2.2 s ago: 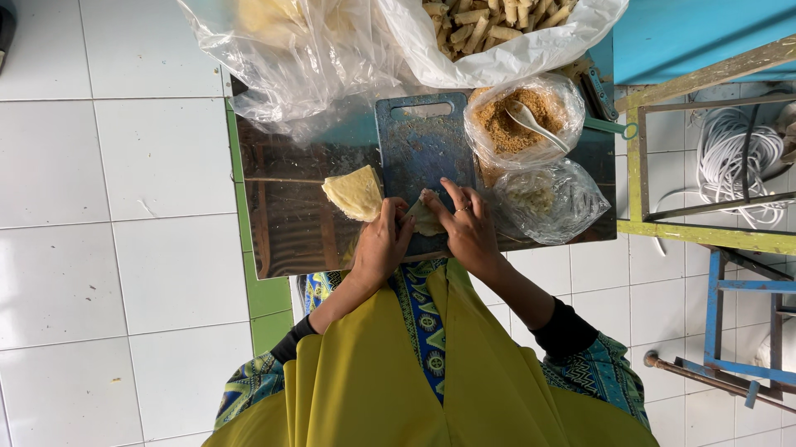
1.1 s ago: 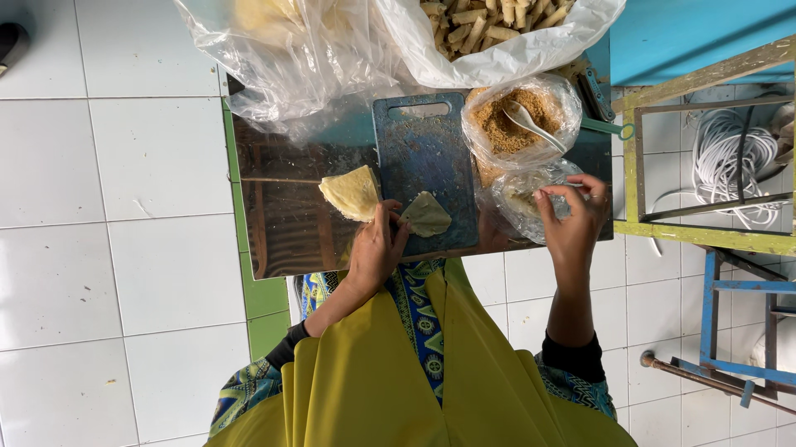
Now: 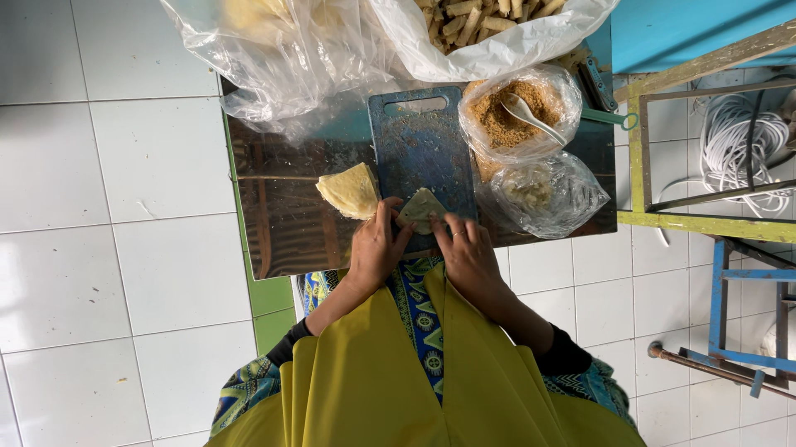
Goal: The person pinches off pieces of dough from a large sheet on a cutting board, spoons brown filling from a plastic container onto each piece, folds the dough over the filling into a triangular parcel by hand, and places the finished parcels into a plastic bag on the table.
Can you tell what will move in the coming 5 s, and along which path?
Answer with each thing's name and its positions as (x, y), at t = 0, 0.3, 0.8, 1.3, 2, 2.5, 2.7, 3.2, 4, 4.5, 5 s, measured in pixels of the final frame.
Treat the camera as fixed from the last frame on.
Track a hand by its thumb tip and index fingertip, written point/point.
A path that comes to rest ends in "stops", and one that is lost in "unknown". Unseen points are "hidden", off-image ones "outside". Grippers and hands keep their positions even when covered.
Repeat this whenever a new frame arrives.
white plastic spoon: (529, 117) (529, 117) (528, 116) (521, 118) (502, 157) (447, 192) (443, 195) (446, 192) (533, 114) (450, 188) (442, 199)
thin dough wrapper piece: (422, 210) (426, 218) (421, 220) (429, 189) stops
left hand: (410, 224)/(398, 203) (409, 224)/(401, 205) (423, 221)/(416, 199) (417, 197)/(404, 175) (414, 203)/(401, 182) (414, 201)/(403, 179) (413, 199)/(401, 176) (413, 200)/(401, 177) (413, 204)/(402, 182) (425, 211)/(407, 181) (422, 210)/(406, 181)
right hand: (449, 240)/(434, 217) (533, 151)/(534, 146) (539, 140)/(548, 127) (540, 133)/(541, 125) (541, 168)/(537, 160) (478, 201)/(477, 196) (475, 208)/(473, 203) (480, 208)/(478, 203) (563, 131)/(562, 127) (483, 199)/(482, 194) (476, 213)/(474, 213)

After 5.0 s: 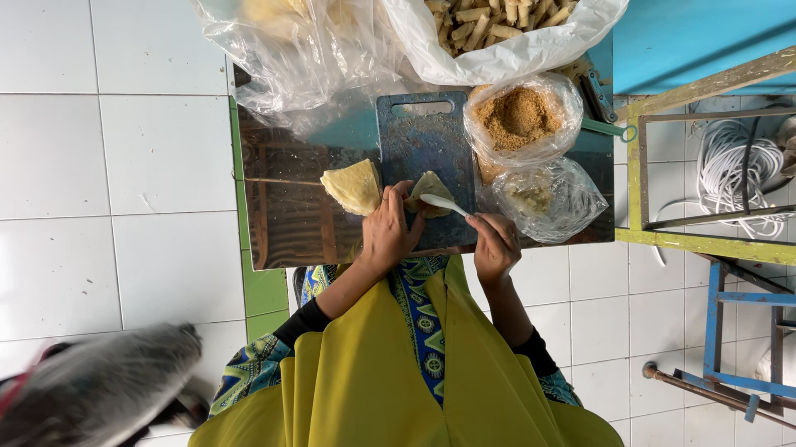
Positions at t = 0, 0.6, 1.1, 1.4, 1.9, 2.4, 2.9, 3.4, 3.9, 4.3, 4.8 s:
white plastic spoon: (443, 202) (536, 118) stops
thin dough wrapper piece: (430, 195) (433, 196) (430, 194) (430, 191) (430, 190) (428, 191) (428, 188) (431, 183) (428, 179) (568, 71) hidden
left hand: (423, 213)/(408, 183) (418, 217)/(412, 193) (413, 216)/(421, 206) (413, 205)/(417, 200) (412, 201)/(423, 188) (418, 200)/(418, 194) (415, 198)/(419, 192) (420, 170)/(417, 160) (383, 172)/(378, 154) (346, 195)/(326, 172) (330, 196)/(332, 172)
right hand: (476, 218)/(475, 218) (453, 202)/(464, 196) (441, 211)/(441, 202) (432, 220)/(435, 199) (439, 201)/(438, 191) (434, 200)/(436, 194) (434, 199)/(434, 189) (437, 176)/(445, 167) (435, 194)/(432, 176) (567, 94)/(586, 91) (346, 200)/(350, 190)

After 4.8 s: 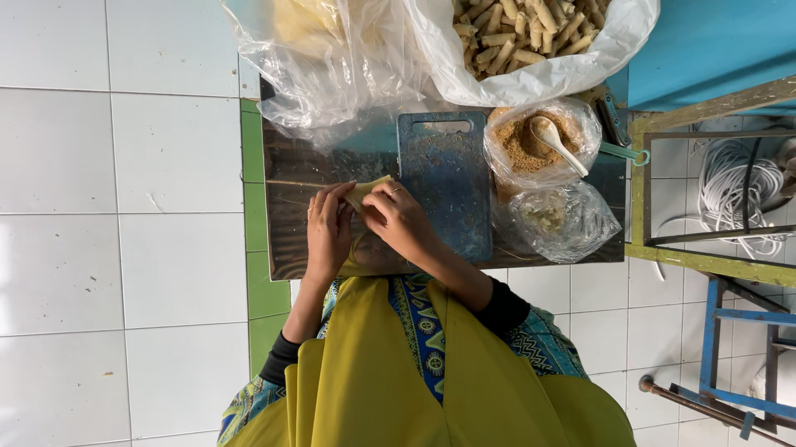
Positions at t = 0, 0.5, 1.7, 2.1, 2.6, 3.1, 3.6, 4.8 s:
thin dough wrapper piece: (367, 192) (370, 200) (435, 211) (432, 211) (431, 213) (431, 212) (438, 213) (438, 208)
left hand: (346, 207)/(350, 185) (365, 211)/(343, 184) (409, 219)/(410, 199) (420, 217)/(410, 205) (413, 215)/(409, 206) (415, 216)/(412, 203) (422, 217)/(419, 204) (427, 212)/(422, 199)
right hand: (363, 212)/(367, 204) (374, 197)/(373, 193) (426, 238)/(431, 211) (473, 226)/(483, 218) (550, 221)/(563, 210) (550, 221)/(565, 211) (570, 225)/(574, 210) (436, 195)/(450, 194)

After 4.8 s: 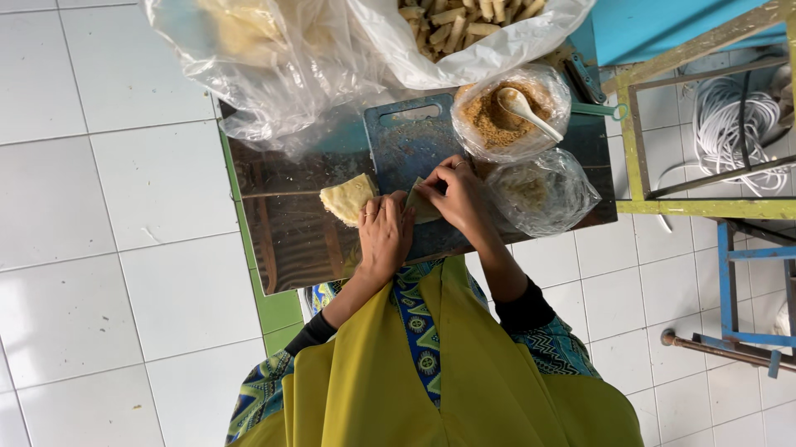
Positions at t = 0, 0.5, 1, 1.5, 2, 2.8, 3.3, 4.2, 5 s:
right hand: (419, 189)/(433, 185) (419, 181)/(437, 167) (418, 184)/(437, 170) (419, 192)/(438, 184) (430, 167)/(448, 162) (424, 184)/(443, 174) (430, 204)/(453, 187) (537, 140)/(536, 130) (556, 135)/(552, 129)

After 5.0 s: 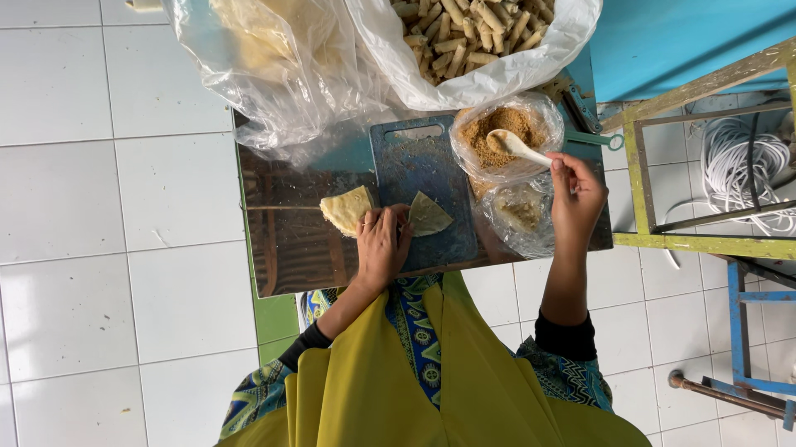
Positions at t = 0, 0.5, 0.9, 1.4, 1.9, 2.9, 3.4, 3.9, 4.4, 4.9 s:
white plastic spoon: (515, 147) (443, 212) (440, 220) (529, 132) (517, 139) stops
thin dough wrapper piece: (428, 216) (427, 214) (428, 210) (431, 213) (428, 213) (425, 209) (425, 207) (425, 203) (425, 196) (427, 197)
left hand: (410, 224)/(405, 209) (419, 226)/(408, 206) (419, 225)/(409, 203) (416, 231)/(411, 210) (411, 238)/(414, 218) (409, 222)/(414, 215) (417, 212)/(409, 211) (412, 205)/(408, 201) (409, 219)/(416, 183) (332, 210)/(323, 189)
right hand: (555, 160)/(551, 154) (479, 221)/(476, 215) (477, 225)/(472, 224) (550, 166)/(554, 153) (442, 218)/(449, 214) (438, 219)/(435, 212) (435, 213)/(442, 208) (436, 204)/(443, 197) (441, 214)/(433, 183) (441, 195)/(441, 176)

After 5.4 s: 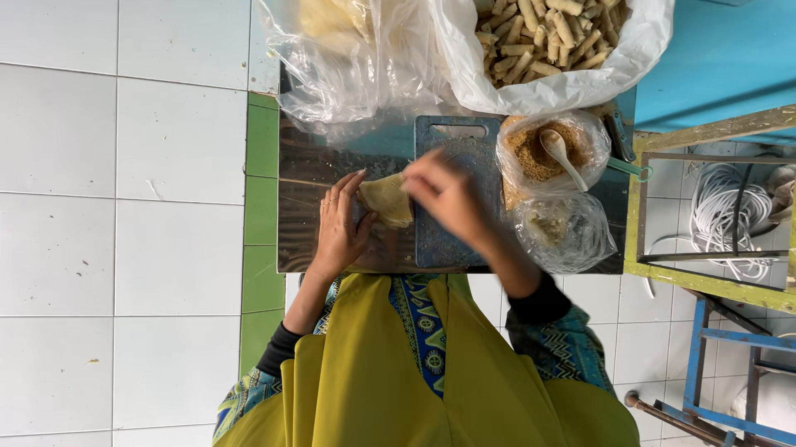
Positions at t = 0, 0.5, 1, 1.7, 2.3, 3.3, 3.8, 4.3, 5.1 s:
thin dough wrapper piece: (387, 199) (397, 189) (450, 218) (437, 217) (437, 217) (448, 217) (445, 216) stops
left hand: (373, 214)/(360, 173) (370, 213)/(363, 172) (400, 228)/(405, 208) (513, 246)/(516, 225) (503, 245)/(506, 217) (431, 223)/(428, 215) (428, 217)/(425, 205) (435, 219)/(421, 202) (425, 227)/(417, 206)
right hand: (405, 186)/(407, 175) (401, 185)/(399, 183) (463, 242)/(461, 225) (542, 248)/(540, 220) (538, 242)/(528, 225) (476, 229)/(461, 213) (480, 224)/(457, 199) (476, 219)/(461, 209) (468, 225)/(433, 217)

